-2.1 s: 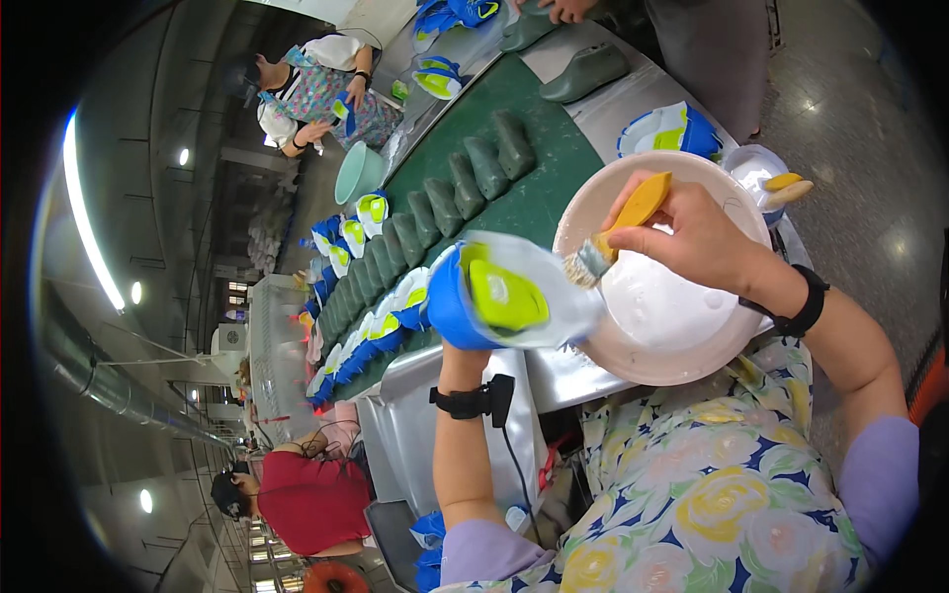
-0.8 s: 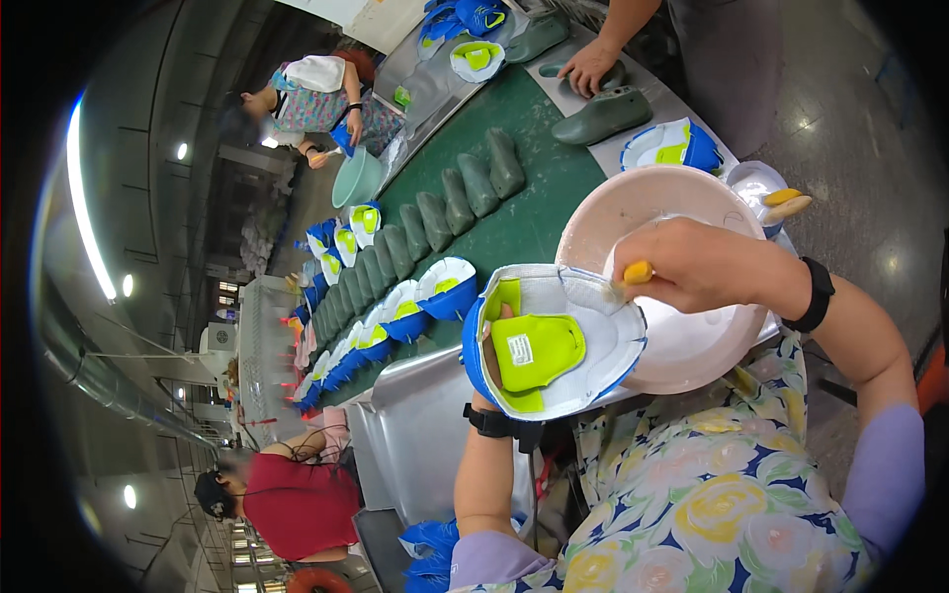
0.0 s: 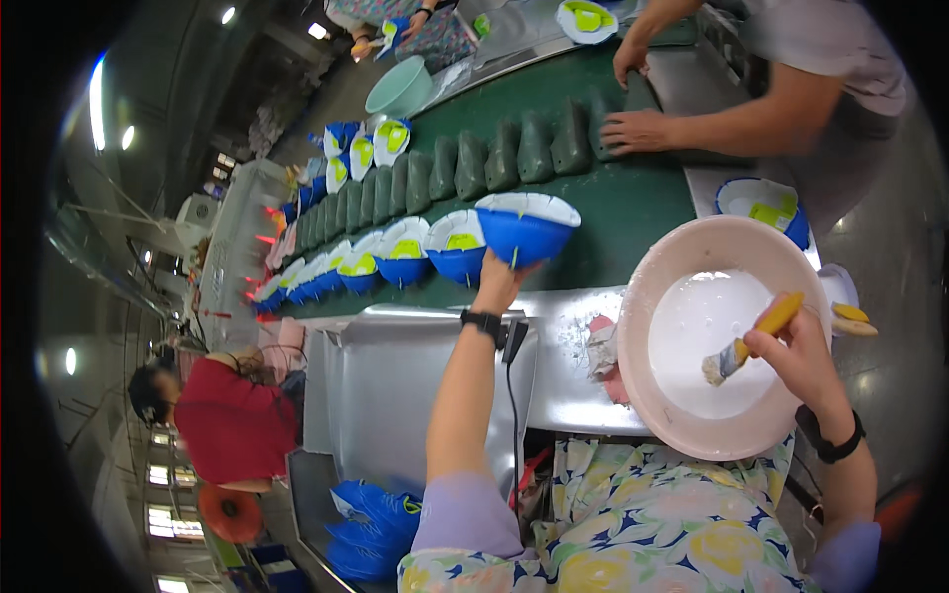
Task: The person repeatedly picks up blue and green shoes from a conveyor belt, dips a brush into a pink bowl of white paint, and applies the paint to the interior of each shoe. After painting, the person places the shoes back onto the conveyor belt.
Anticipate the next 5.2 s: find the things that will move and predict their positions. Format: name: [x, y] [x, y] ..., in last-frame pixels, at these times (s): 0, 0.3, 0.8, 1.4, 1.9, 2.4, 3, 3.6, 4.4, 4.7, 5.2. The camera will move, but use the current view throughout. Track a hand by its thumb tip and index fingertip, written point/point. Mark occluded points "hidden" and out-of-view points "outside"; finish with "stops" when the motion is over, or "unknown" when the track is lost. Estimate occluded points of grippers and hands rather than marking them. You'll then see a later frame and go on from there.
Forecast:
yellow-handled brush: [753, 338] [769, 362] [750, 349] [751, 368] [743, 299] [708, 339] [747, 259] [731, 300] [709, 406] [723, 301] [766, 284]
blue and green shoe upper: [526, 228] [506, 234] stops
blue and green shoe upper: hidden hidden [467, 554] [386, 364] [478, 384] [456, 364] [613, 331] [600, 289] [633, 411] [630, 361] [643, 363]
blue and green shoe upper: hidden hidden hidden [418, 428] [447, 424] [480, 418] stops
left hand: [515, 239]/[513, 226] [503, 269]/[494, 248] [448, 587]/[420, 564] [396, 399]/[395, 377] [476, 403]/[487, 371] [444, 366]/[431, 345] [592, 310]/[597, 280] [583, 299]/[568, 262] [619, 333]/[651, 318] [621, 323]/[641, 302] [612, 295]/[644, 279]
right hand: [753, 339]/[759, 333] [775, 357]/[777, 346] [762, 334]/[759, 330] [756, 363]/[759, 356] [744, 298]/[752, 295] [708, 368]/[714, 354] [740, 283]/[745, 257] [727, 297]/[725, 295] [702, 412]/[709, 394] [716, 323]/[733, 302] [758, 309]/[771, 292]

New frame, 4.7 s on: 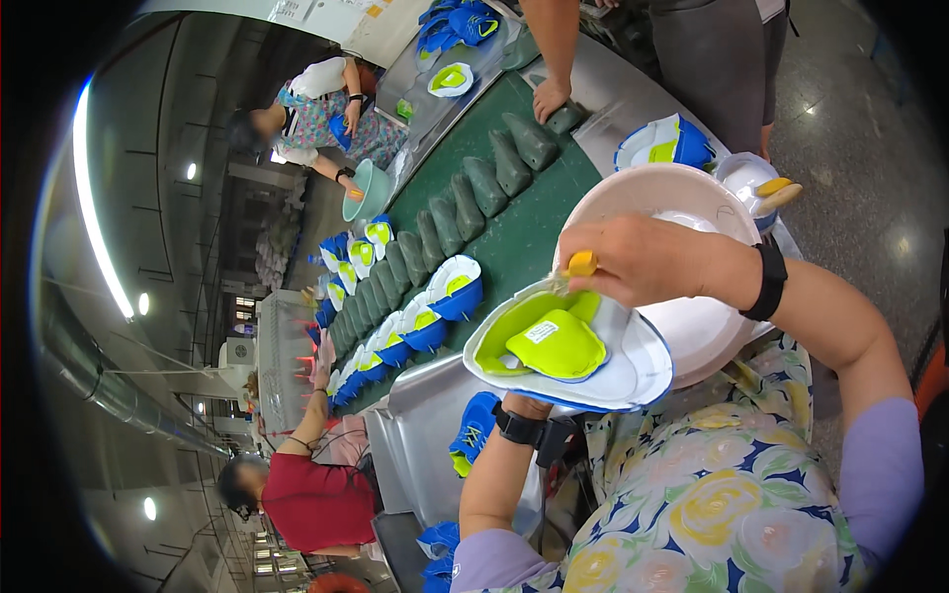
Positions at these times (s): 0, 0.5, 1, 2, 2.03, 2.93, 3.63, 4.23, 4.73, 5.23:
yellow-handled brush: [574, 270] [593, 239] [584, 233] [625, 268] [622, 285] [628, 206] [632, 227] [635, 218] [589, 274] [587, 295]
blue and green shoe upper: [566, 347] [573, 345] [573, 325] [473, 268] stops
blue and green shoe upper: [473, 433] [473, 433] [473, 433] [473, 433] [473, 433] [502, 352] [548, 277] [542, 329] [583, 331] [613, 340]
left hand: [527, 321]/[563, 295] [508, 304]/[542, 279] [520, 292]/[540, 266] [450, 415]/[456, 381] [459, 428]/[466, 395] [461, 341]/[462, 324] [494, 290]/[488, 276] [496, 297]/[517, 271] [553, 310]/[581, 285] [567, 316]/[600, 294]
right hand: [578, 289]/[584, 266] [598, 262]/[602, 242] [584, 249]/[594, 227] [624, 280]/[629, 268] [629, 294]/[632, 281] [628, 224]/[631, 205] [622, 228]/[634, 229] [629, 239]/[632, 219] [592, 288]/[590, 270] [605, 282]/[601, 274]

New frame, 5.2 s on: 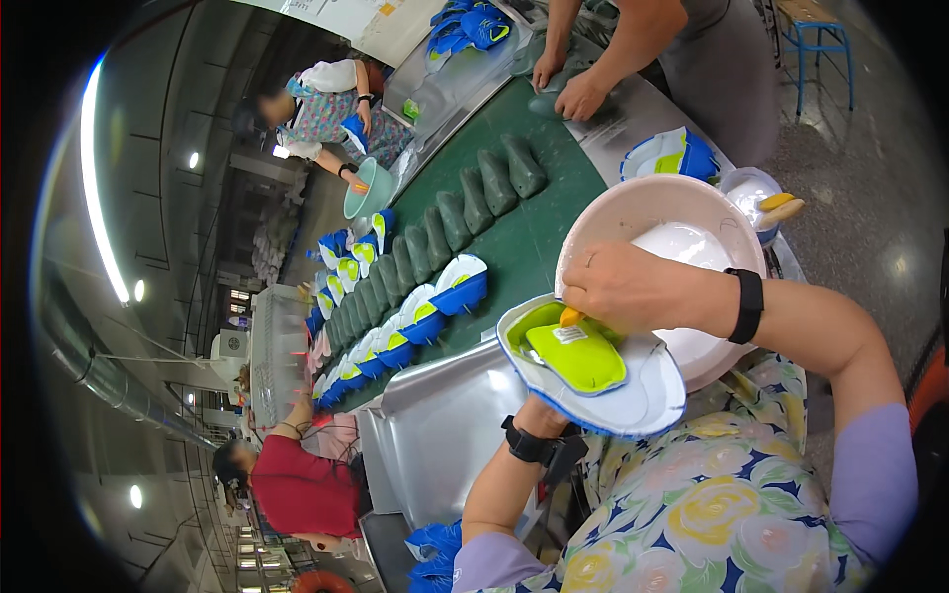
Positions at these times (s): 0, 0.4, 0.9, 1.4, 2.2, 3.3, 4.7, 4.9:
yellow-handled brush: [568, 317] [591, 276] [592, 298] [589, 281] [650, 267] [709, 285] [647, 316] [667, 284]
blue and green shoe upper: [590, 365] [587, 380] [578, 354] [583, 361] [483, 296] [457, 280] stops
blue and green shoe upper: hidden hidden hidden hidden hidden hidden [471, 433] [388, 428]
blue and green shoe upper: hidden hidden hidden hidden hidden [456, 535] [487, 394] [486, 391]
blue and green shoe upper: hidden hidden hidden hidden hidden [441, 552] [431, 452] [447, 449]
blue and green shoe upper: hidden hidden hidden hidden hidden [428, 566] [425, 482] [443, 489]
left hand: [548, 337]/[582, 316] [551, 339]/[581, 319] [554, 330]/[583, 310] [531, 326]/[552, 308] [459, 307]/[469, 292] [441, 560]/[434, 571] [471, 422]/[461, 406] [395, 445]/[378, 426]
right hand: [586, 305]/[583, 296] [596, 294]/[599, 283] [589, 317]/[590, 301] [593, 297]/[598, 281] [643, 274]/[659, 269] [718, 271]/[717, 272] [656, 338]/[661, 324] [670, 306]/[672, 291]

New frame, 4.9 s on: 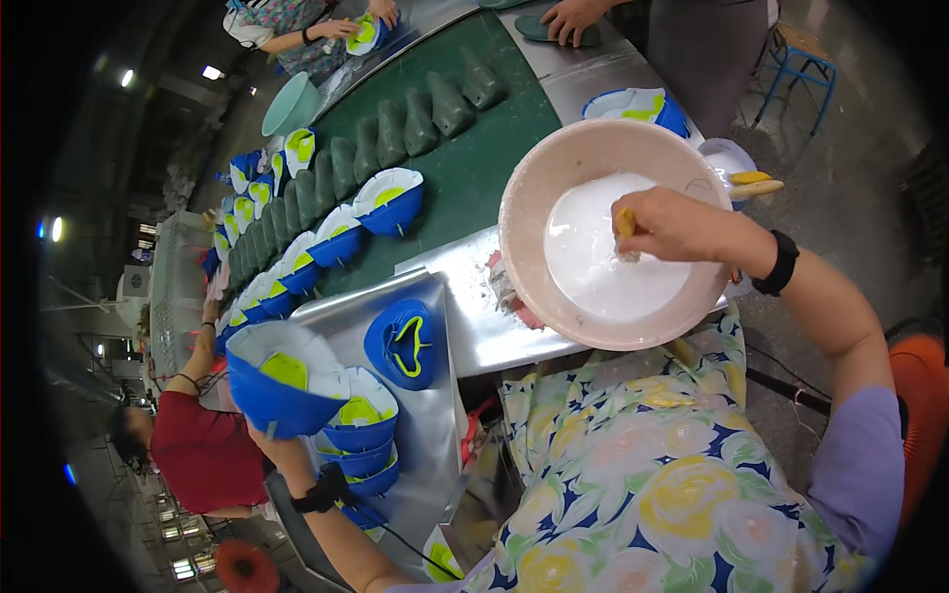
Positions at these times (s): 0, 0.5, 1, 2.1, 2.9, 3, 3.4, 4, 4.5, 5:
yellow-handled brush: [626, 230] [591, 153] [614, 191] [594, 186] [596, 156] [588, 151] [654, 224] [552, 226] [610, 185] [605, 117]
blue and green shoe upper: [285, 378] [494, 269] [477, 215] [540, 286] [533, 268] [509, 252] [422, 194] [381, 199] stops
blue and green shoe upper: [405, 342] [405, 342] [405, 342] [405, 342] [405, 342] [405, 342] [405, 342] [404, 331] [406, 257] [521, 209]
left hand: [292, 399]/[273, 375] [462, 247]/[457, 206] [452, 240]/[436, 221] [525, 274]/[527, 233] [498, 241]/[500, 206] [464, 234]/[469, 204] [397, 201]/[406, 190] [410, 343]/[407, 312] [409, 269]/[388, 243] [451, 189]/[477, 173]
right hand: [627, 253]/[629, 239] [590, 176]/[595, 158] [604, 189]/[608, 197] [590, 210]/[593, 197] [595, 182]/[608, 167] [590, 163]/[599, 150] [652, 230]/[654, 224] [555, 244]/[559, 237] [621, 212]/[615, 203] [602, 133]/[604, 122]

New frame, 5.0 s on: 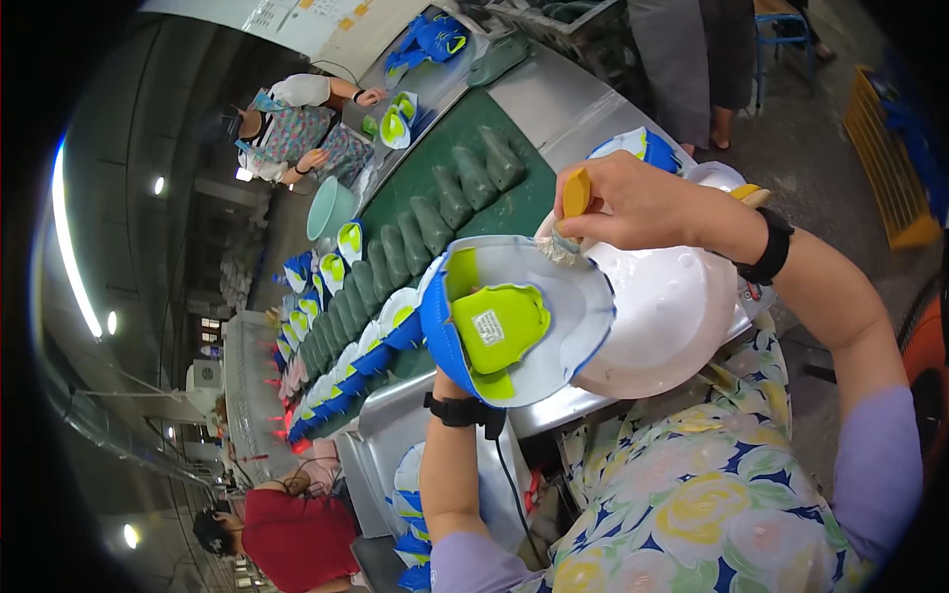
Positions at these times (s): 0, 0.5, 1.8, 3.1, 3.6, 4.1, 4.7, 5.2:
yellow-handled brush: [571, 211] [598, 255] [569, 259] [630, 268] [690, 297] [677, 291] [605, 322] [606, 233]
blue and green shoe upper: [516, 320] [495, 294] [561, 361] [452, 306] [454, 275] stops
blue and green shoe upper: [409, 474] [409, 474] [409, 474] [409, 474] [409, 474] [440, 448] [485, 422] [478, 359]
left hand: [468, 299]/[489, 275] [471, 301]/[466, 276] [501, 332]/[538, 311] [436, 331]/[443, 316] [457, 316]/[442, 300] [431, 458]/[420, 458] [487, 447]/[494, 426] [428, 339]/[452, 313]
right hand: [571, 230]/[574, 213] [587, 254]/[600, 255] [568, 282]/[571, 270] [626, 275]/[633, 269] [692, 296]/[690, 291] [675, 289]/[676, 283] [607, 334]/[614, 323] [604, 251]/[604, 236]

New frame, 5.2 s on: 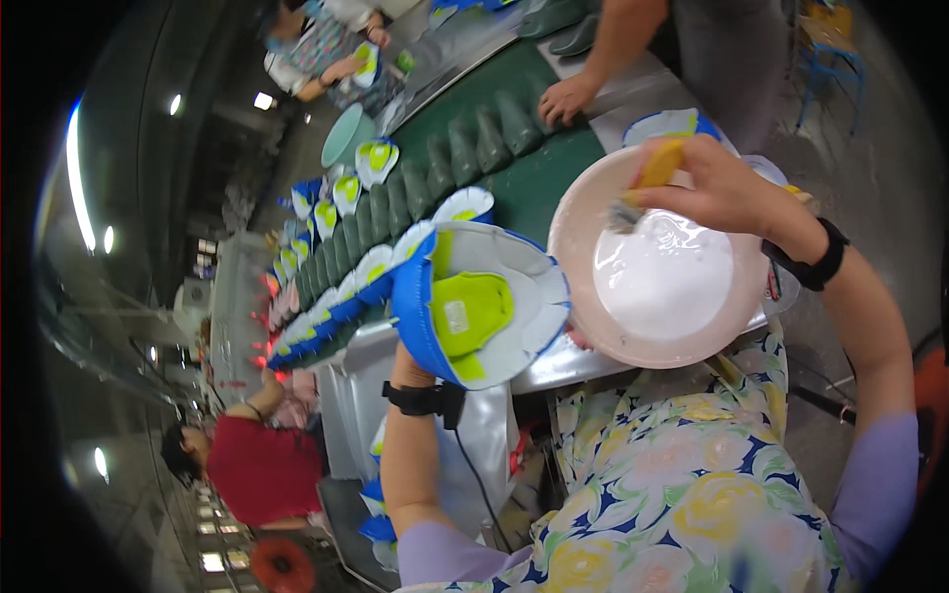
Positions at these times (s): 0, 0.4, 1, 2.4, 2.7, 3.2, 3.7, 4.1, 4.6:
yellow-handled brush: [647, 184] [661, 157] [648, 228] [618, 222] [642, 248] [681, 225] [711, 268] [713, 265] [654, 218]
blue and green shoe upper: [480, 304] [536, 254] [522, 232] [578, 324] [563, 322] [480, 255] [490, 213] [468, 225] [468, 225]
blue and green shoe upper: [380, 440] [380, 440] [380, 440] [380, 440] [380, 440] [380, 440] [380, 440] [386, 432] [446, 351]
left hand: [429, 276]/[458, 252] [492, 251]/[520, 231] [465, 246]/[464, 216] [517, 279]/[552, 267] [500, 279]/[525, 276] [452, 278]/[462, 263] [479, 253]/[463, 236] [418, 442]/[401, 422] [439, 360]/[430, 345]
right hand: [643, 202]/[643, 187] [647, 167]/[662, 158] [636, 230]/[636, 233] [624, 253]/[621, 236] [642, 274]/[647, 253] [674, 229]/[685, 229] [713, 272]/[713, 265] [719, 266]/[718, 262] [650, 221]/[663, 217]

